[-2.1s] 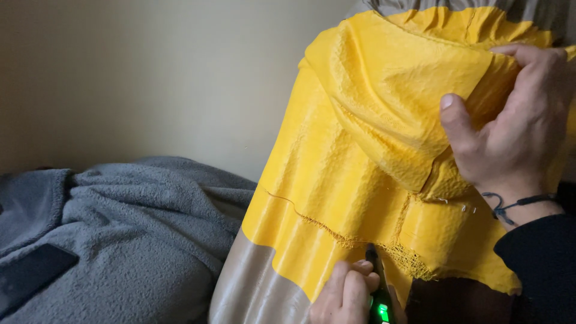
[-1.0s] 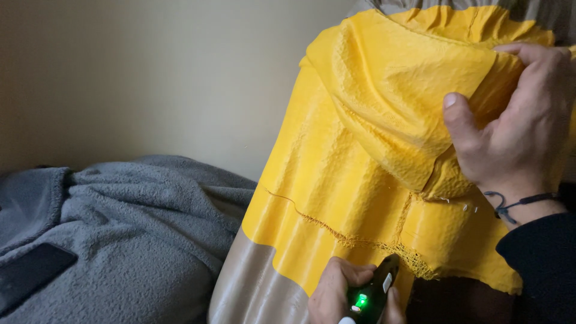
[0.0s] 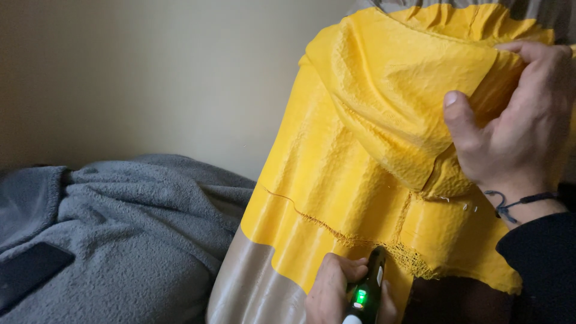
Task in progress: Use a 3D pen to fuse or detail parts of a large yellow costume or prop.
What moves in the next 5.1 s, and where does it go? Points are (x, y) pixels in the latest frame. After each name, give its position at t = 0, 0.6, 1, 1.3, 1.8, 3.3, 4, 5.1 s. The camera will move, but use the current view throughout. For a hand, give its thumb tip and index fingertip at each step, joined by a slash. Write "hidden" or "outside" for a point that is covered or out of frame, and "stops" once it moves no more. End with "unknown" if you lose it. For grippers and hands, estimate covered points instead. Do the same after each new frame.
black and white 3D pen: hidden (365, 286) (372, 287) (370, 287) (369, 285) (375, 288) (383, 288) (371, 286)

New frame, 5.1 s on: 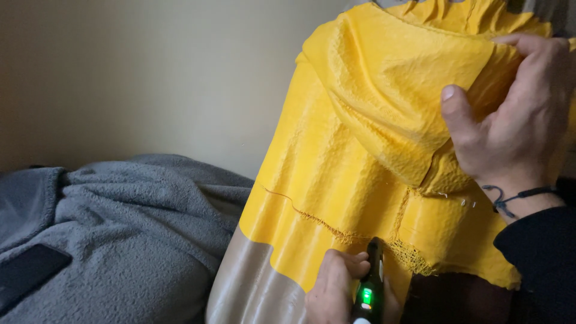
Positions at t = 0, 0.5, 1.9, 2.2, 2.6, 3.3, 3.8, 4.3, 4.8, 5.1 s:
black and white 3D pen: (369, 286) (360, 285) (378, 290) (369, 289) (369, 291) (384, 290) (364, 287) (366, 288) (379, 292) (375, 292)
left hand: (380, 274)/(358, 270) (379, 273)/(357, 273) (369, 271)/(362, 284) (365, 273)/(356, 286) (365, 278)/(355, 289) (374, 277)/(367, 282) (380, 275)/(357, 274) (380, 274)/(358, 275) (371, 276)/(361, 284) (365, 273)/(359, 289)

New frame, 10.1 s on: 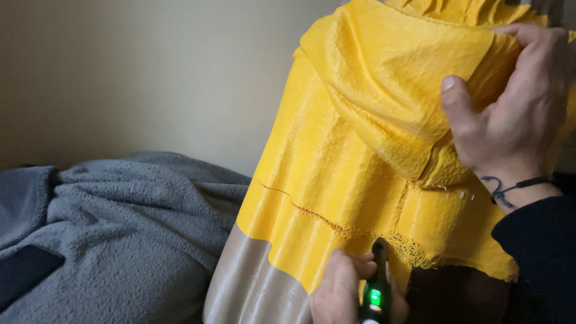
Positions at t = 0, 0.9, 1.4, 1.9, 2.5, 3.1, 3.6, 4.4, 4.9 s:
black and white 3D pen: (376, 288) (356, 283) hidden hidden (377, 292) (382, 293) (381, 293) (384, 293) (375, 293)
left hand: (387, 275)/(368, 274) (375, 309)/(354, 304) unknown
right hand: (460, 101)/(504, 59) (465, 99)/(508, 58) (466, 99)/(507, 58) (466, 95)/(508, 54) (471, 100)/(513, 58) (470, 99)/(512, 56) (463, 96)/(512, 56) (472, 99)/(514, 56) (470, 98)/(514, 54)

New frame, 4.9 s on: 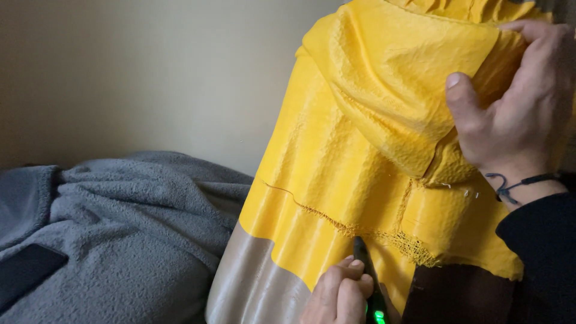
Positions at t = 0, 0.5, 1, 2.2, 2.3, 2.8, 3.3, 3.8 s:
left hand: (369, 281)/(361, 288) (369, 278)/(362, 285) (370, 272)/(364, 282) (367, 268)/(362, 279) (370, 271)/(366, 282) (367, 270)/(361, 280) (366, 278)/(360, 284) (367, 271)/(361, 280)
right hand: (466, 97)/(510, 55) (463, 96)/(508, 56) (467, 97)/(512, 56) (462, 99)/(503, 61) (464, 100)/(504, 61) (454, 96)/(505, 58) (462, 100)/(504, 59) (461, 101)/(504, 63)

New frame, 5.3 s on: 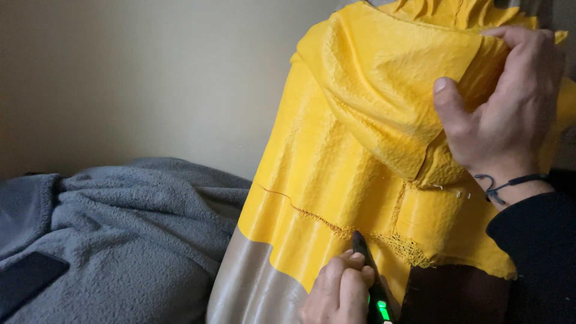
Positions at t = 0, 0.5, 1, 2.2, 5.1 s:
black and white 3D pen: (375, 287) (391, 288) (381, 294) (366, 283) hidden
left hand: (366, 274)/(358, 279) (381, 271)/(374, 276) (371, 274)/(370, 274) (388, 272)/(362, 261) unknown
right hand: (451, 97)/(494, 59) (452, 98)/(498, 56) (458, 91)/(514, 46) (436, 94)/(483, 54) (444, 91)/(493, 53)

